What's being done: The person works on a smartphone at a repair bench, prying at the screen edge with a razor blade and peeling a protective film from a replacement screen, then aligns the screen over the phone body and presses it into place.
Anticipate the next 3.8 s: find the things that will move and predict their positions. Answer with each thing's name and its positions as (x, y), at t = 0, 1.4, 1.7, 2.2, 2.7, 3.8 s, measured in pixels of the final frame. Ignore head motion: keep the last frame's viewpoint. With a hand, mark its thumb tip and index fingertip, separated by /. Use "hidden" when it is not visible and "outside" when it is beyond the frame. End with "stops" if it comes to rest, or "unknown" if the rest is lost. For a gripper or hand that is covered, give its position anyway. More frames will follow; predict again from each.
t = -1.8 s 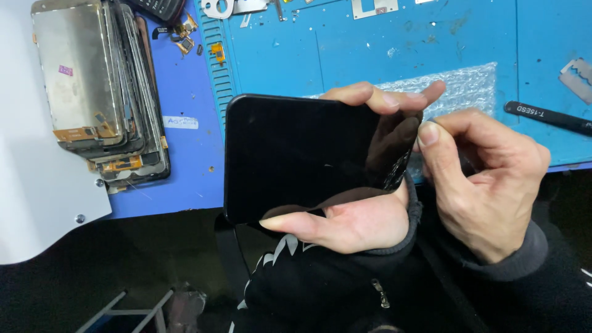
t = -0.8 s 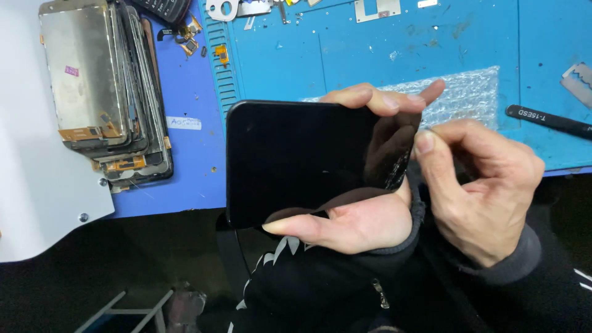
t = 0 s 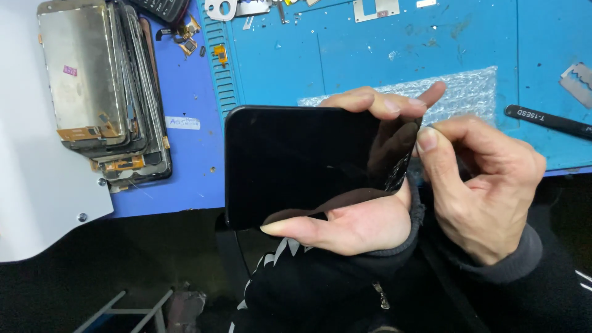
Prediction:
cracked black phone screen: (320, 164) (319, 133) (324, 134) (326, 140) (339, 160) (317, 122)
clear plastic pry sheet: hidden (416, 145) (420, 141) (426, 136) (457, 107) (488, 123)
left hand: (265, 229)/(364, 113) (250, 191)/(352, 88) (254, 184)/(364, 90) (256, 191)/(367, 80) (276, 227)/(386, 103) (244, 167)/(340, 70)
right hand: (429, 130)/(425, 140) (422, 143)/(416, 154) (424, 139)/(415, 147) (432, 132)/(425, 141) (458, 106)/(445, 115) (486, 121)/(484, 107)

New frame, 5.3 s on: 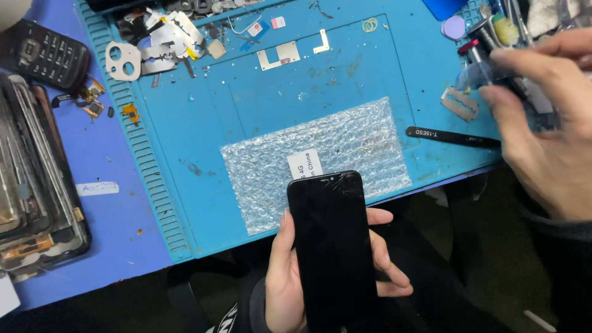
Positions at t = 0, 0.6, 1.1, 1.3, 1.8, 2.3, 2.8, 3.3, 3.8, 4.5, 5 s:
metal razor blade: (460, 104) (459, 111) (481, 112) (433, 158) (341, 182) (345, 177) (343, 177) (342, 182) (338, 183) hidden hidden
left hand: (281, 208)/(381, 213) (284, 211)/(382, 219) (291, 208)/(369, 226) (284, 208)/(369, 227) (300, 227)/(365, 247) (302, 226)/(360, 245) (301, 227)/(362, 244) (301, 225)/(359, 241) (294, 219)/(358, 241) (294, 214)/(360, 239) (301, 217)/(360, 234)
right hand: (498, 103)/(502, 79) (458, 124)/(473, 102) (481, 123)/(487, 125) (451, 154)/(437, 156) (347, 180)/(337, 171) (352, 173)/(345, 167) (348, 178)/(341, 169) (356, 188)/(342, 174) (343, 182)/(340, 176) (323, 180)/(325, 181) (344, 183)/(342, 180)

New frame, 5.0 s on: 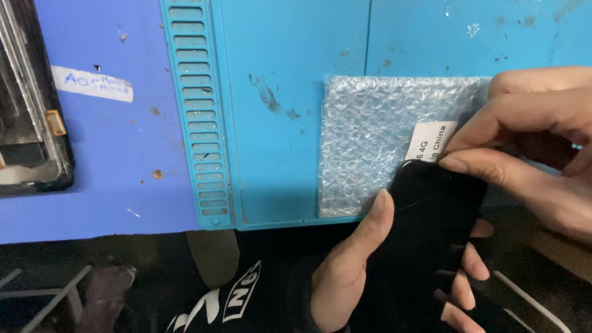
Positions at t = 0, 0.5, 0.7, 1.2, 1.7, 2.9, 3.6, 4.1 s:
cracked black phone screen: (421, 246) (423, 251) (421, 253) (415, 255) stops
left hand: (377, 190)/(473, 244) (376, 203)/(464, 240) (383, 193)/(464, 233) (383, 191)/(462, 226) (384, 191)/(458, 221) (383, 190)/(453, 226) (389, 196)/(453, 232) (382, 197)/(460, 218)
right hand: (452, 160)/(450, 155) (462, 175)/(459, 162) (459, 174)/(454, 167) (439, 167)/(436, 162) (455, 171)/(445, 160) (457, 172)/(452, 165) (423, 167)/(419, 171) (439, 169)/(436, 168)

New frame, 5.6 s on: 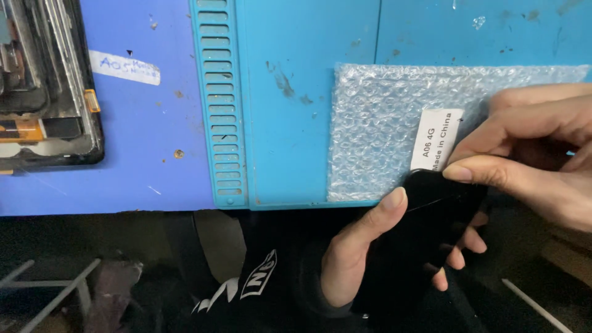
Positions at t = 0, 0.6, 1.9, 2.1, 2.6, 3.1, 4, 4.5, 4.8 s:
left hand: (394, 187)/(458, 224) (386, 199)/(471, 230) (381, 201)/(459, 229) (381, 201)/(458, 229) (387, 197)/(455, 229) (390, 200)/(455, 232) (388, 196)/(459, 227) stops
right hand: (456, 168)/(458, 162) (470, 168)/(459, 148) (470, 162)/(465, 156) (471, 163)/(467, 157) (471, 169)/(465, 164) (452, 160)/(447, 158) (468, 167)/(465, 162) (473, 170)/(472, 163) (470, 165)/(466, 160)

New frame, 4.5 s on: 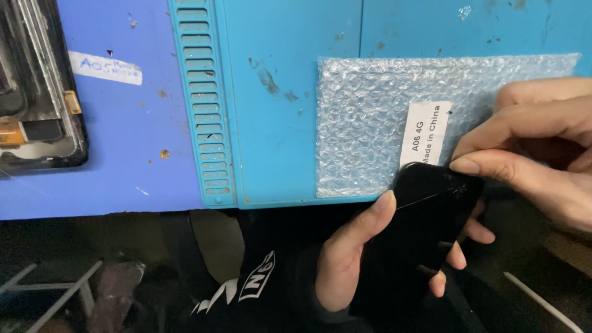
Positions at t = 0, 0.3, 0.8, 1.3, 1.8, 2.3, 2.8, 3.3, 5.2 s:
cracked black phone screen: (416, 242) (413, 240) (417, 242) (416, 241) (415, 241) (413, 242) (414, 241) (413, 240) (450, 276)
left hand: (377, 189)/(449, 221) (375, 189)/(450, 221) (380, 193)/(449, 220) (377, 190)/(449, 219) (379, 183)/(452, 217) (380, 188)/(449, 217) (376, 189)/(447, 218) (375, 191)/(447, 217) (392, 179)/(519, 230)
right hand: (465, 163)/(463, 155) (461, 158)/(457, 153) (448, 153)/(442, 150) (455, 158)/(448, 153) (461, 158)/(454, 153) (458, 157)/(449, 152) (439, 150)/(433, 150) (461, 160)/(450, 154) unknown

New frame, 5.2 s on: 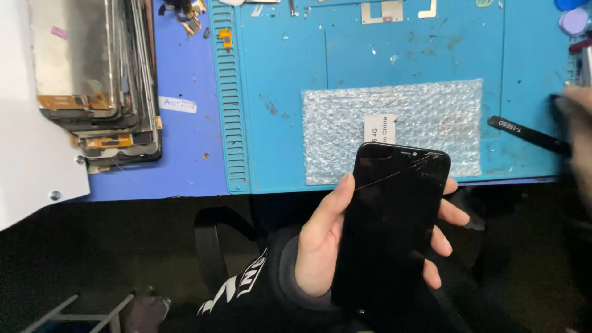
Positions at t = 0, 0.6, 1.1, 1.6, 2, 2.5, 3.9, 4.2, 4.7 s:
cracked black phone screen: (390, 233) (459, 183) (427, 143) (386, 165) (383, 169) (394, 151) (367, 159) (424, 150) (384, 159)
left hand: (347, 169)/(433, 198) (565, 311)/(587, 108) outside/(263, 29) (550, 189)/(393, 72) (485, 174)/(403, 127) (423, 148)/(395, 109) (357, 169)/(347, 115) (382, 176)/(410, 125) (356, 156)/(371, 116)

